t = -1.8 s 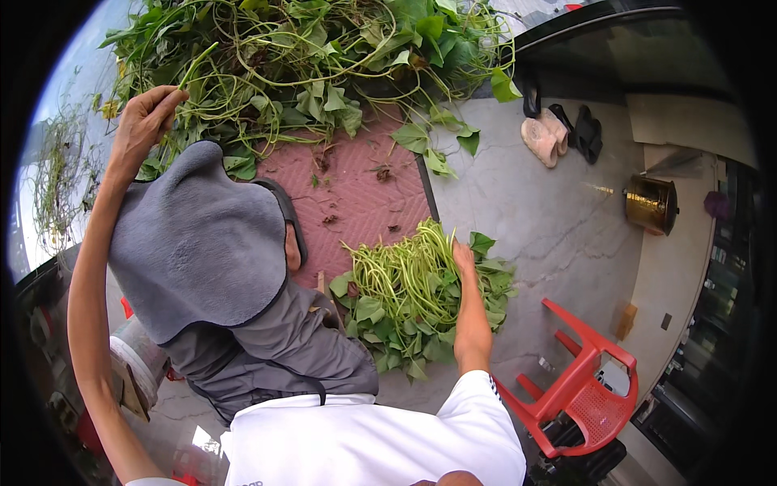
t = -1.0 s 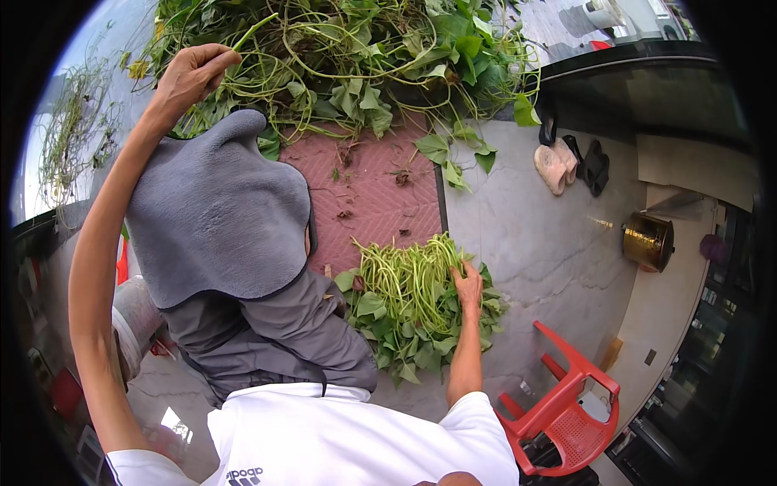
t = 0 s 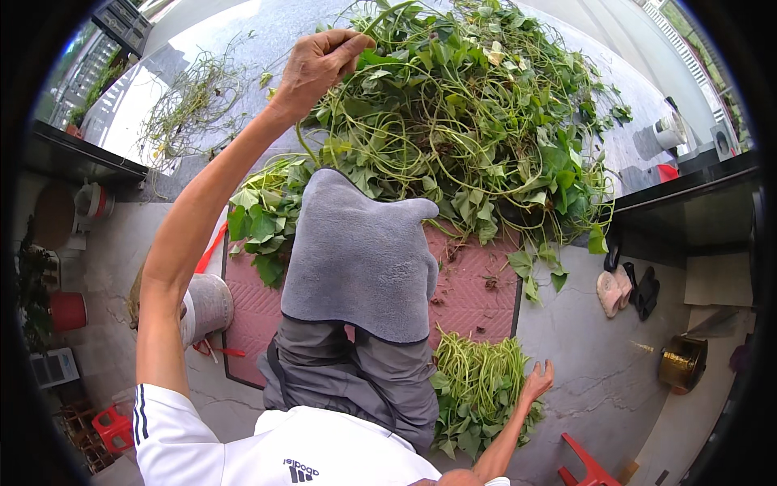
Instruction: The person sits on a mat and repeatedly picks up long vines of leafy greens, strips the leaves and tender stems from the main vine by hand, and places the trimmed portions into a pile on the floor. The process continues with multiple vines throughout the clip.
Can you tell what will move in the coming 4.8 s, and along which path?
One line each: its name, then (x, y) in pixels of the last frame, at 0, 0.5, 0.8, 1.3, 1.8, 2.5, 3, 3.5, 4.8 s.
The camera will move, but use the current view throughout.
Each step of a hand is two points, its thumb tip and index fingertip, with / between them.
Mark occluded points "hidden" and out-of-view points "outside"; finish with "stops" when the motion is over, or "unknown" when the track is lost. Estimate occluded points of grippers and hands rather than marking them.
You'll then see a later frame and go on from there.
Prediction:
long bare green vine: (371, 27) (143, 80) (187, 120) (431, 70) (416, 71) (241, 15) (186, 70) (108, 99) hidden
right hand: (539, 363)/(548, 358) (464, 187)/(469, 173) (396, 150)/(399, 140) (374, 186)/(378, 175) (390, 194)/(390, 186) (356, 187)/(364, 186) (357, 182)/(363, 179) (370, 181)/(376, 178) (382, 187)/(386, 175)

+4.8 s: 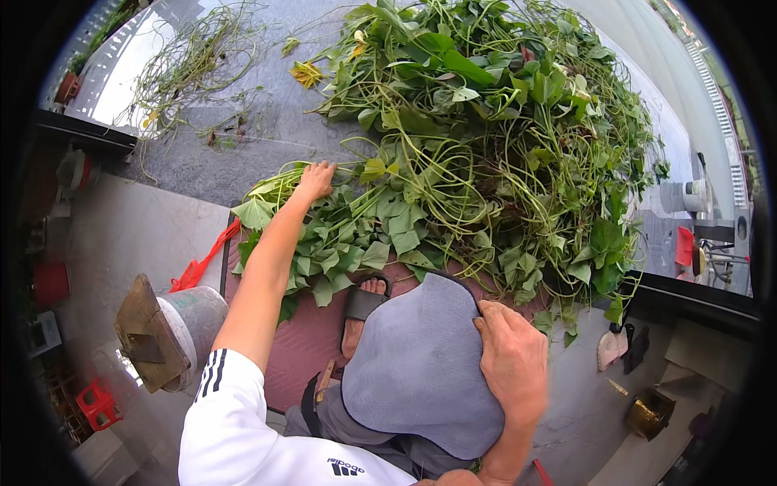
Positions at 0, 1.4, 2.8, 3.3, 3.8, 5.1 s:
long leafy vine: hidden (457, 196) hidden hidden hidden (675, 261)
left hand: (326, 184)/(331, 162) (441, 196)/(445, 195) unknown
right hand: (482, 322)/(489, 305) (495, 330)/(503, 312) (593, 273)/(648, 230) (643, 234)/(668, 151) unknown

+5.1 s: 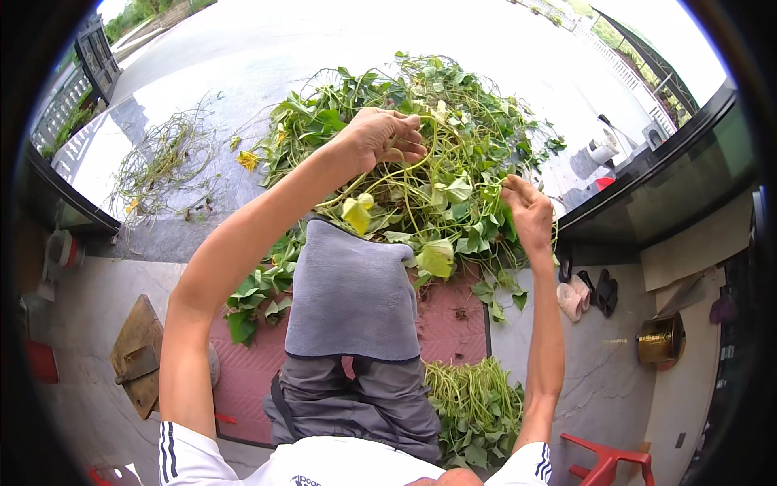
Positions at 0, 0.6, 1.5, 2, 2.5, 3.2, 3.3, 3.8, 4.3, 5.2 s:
long leafy vine: (443, 128) (486, 135) (497, 180) (473, 174) (471, 182) (454, 169) (451, 156) (471, 196) (464, 199) (468, 203)
bunch of picked leaf stalks with yellowish leaves: hidden (441, 271) (443, 259) (451, 247) (436, 239) (419, 255) (417, 259) (446, 252) (437, 259) (439, 263)
withered brown leaf: hidden hidden (547, 210) hidden hidden (506, 173) (499, 165) (503, 178) (474, 196) (473, 209)
left hand: (418, 115)/(417, 125) (449, 136)/(453, 146) (464, 182)/(463, 191) (439, 188)/(441, 198) (445, 199)/(449, 207) (435, 173)/(438, 186) (428, 163)/(432, 176) (446, 199)/(447, 214) (452, 214)/(445, 229) (450, 227)/(454, 226)
right hand: (505, 195)/(514, 174) (449, 230)/(447, 226) (452, 216)/(451, 209) (495, 198)/(489, 196) (473, 189)/(467, 187) (421, 247)/(423, 241) (426, 260)/(429, 253) (484, 210)/(484, 206) (453, 233)/(458, 227) (481, 228)/(484, 224)

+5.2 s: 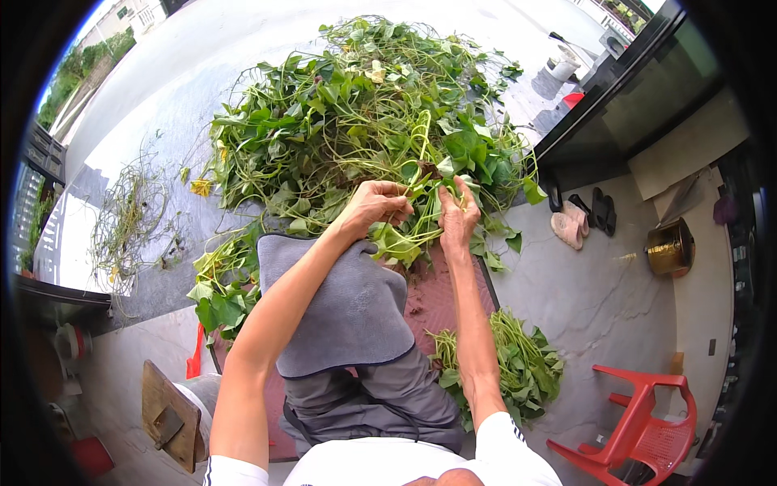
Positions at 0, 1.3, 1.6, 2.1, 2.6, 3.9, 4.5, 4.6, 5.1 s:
long leafy vine: (420, 164) (382, 155) (354, 160) (356, 158) (369, 164) (400, 169) (402, 139) (391, 140) (382, 153)
bunch of picked leaf stalks with yellowish leaves: (407, 238) (478, 161) (325, 140) (396, 175) (400, 244) (395, 230) (371, 216) (394, 233) (405, 236)
withered brown leaf: (427, 169) hidden hidden hidden (364, 194) (27, 249) hidden hidden hidden
left hand: (407, 197)/(411, 194) (362, 177)/(377, 181) (376, 180)/(378, 179) (369, 157)/(368, 155) (323, 152)/(343, 187) (35, 279)/(36, 289) (347, 195)/(347, 184) (403, 205)/(392, 194) (365, 179)/(381, 188)
right hand: (442, 188)/(445, 181) (445, 66)/(454, 66) (296, 95)/(302, 90) (353, 127)/(356, 119) (381, 207)/(381, 197) (422, 175)/(416, 180) (409, 142)/(404, 150) (400, 140)/(397, 149) (414, 184)/(414, 185)

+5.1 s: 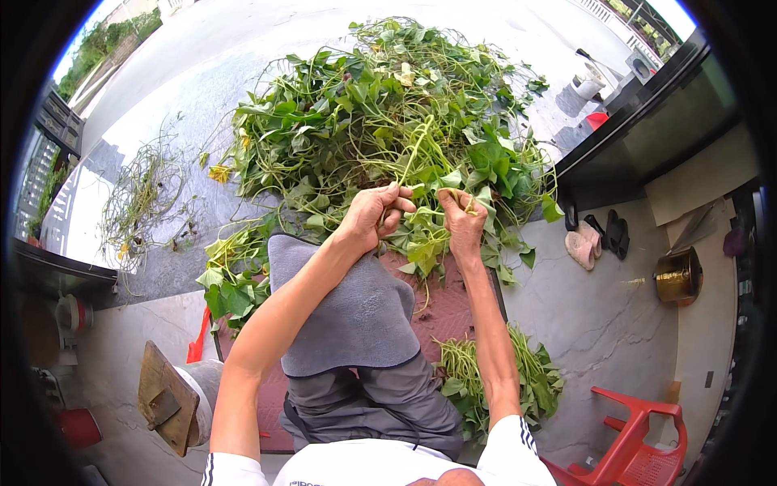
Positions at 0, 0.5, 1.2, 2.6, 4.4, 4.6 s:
long leafy vine: (413, 158) (412, 157) (418, 159) (413, 143) (449, 184) (459, 181)
bunch of picked leaf stalks with yellowish leaves: (427, 243) (418, 233) (419, 242) (408, 250) (427, 266) (435, 258)
left hand: (393, 183)/(409, 194) (394, 182)/(404, 195) (401, 186)/(407, 204) (412, 165)/(414, 169) (436, 206)/(437, 206) (445, 205)/(450, 206)
right hand: (442, 193)/(442, 193) (427, 200)/(434, 193) (434, 190)/(425, 182) (412, 228)/(412, 224) (439, 220)/(435, 228) (448, 208)/(440, 223)

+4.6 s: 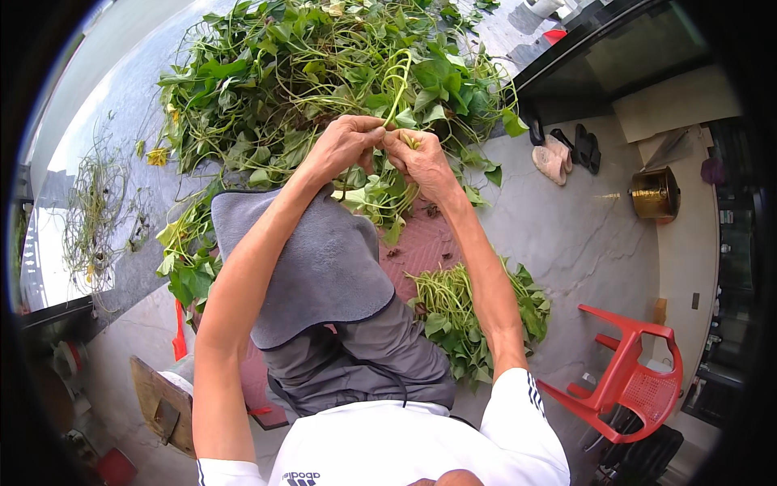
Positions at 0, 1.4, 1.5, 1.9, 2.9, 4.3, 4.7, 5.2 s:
long leafy vine: (396, 100) (366, 75) (364, 75) (366, 69) (356, 74) (386, 93) (385, 93) (372, 114)
bunch of picked leaf stalks with yellowish leaves: (382, 192) (373, 217) (370, 217) (374, 226) (418, 233) (391, 159) (352, 109) (444, 88)
left hand: (383, 130)/(391, 130) (354, 99)/(362, 102) (355, 99)/(362, 101) (359, 92)/(367, 95) (341, 100)/(351, 99) (344, 117)/(364, 122) (350, 123)/(367, 132) (339, 48)/(361, 72)
right hand: (387, 133)/(381, 151) (367, 188)/(378, 197) (364, 187)/(375, 195) (364, 190)/(371, 189) (439, 200)/(430, 209) (430, 94)/(407, 106) (411, 70)/(394, 67) (367, 86)/(362, 87)

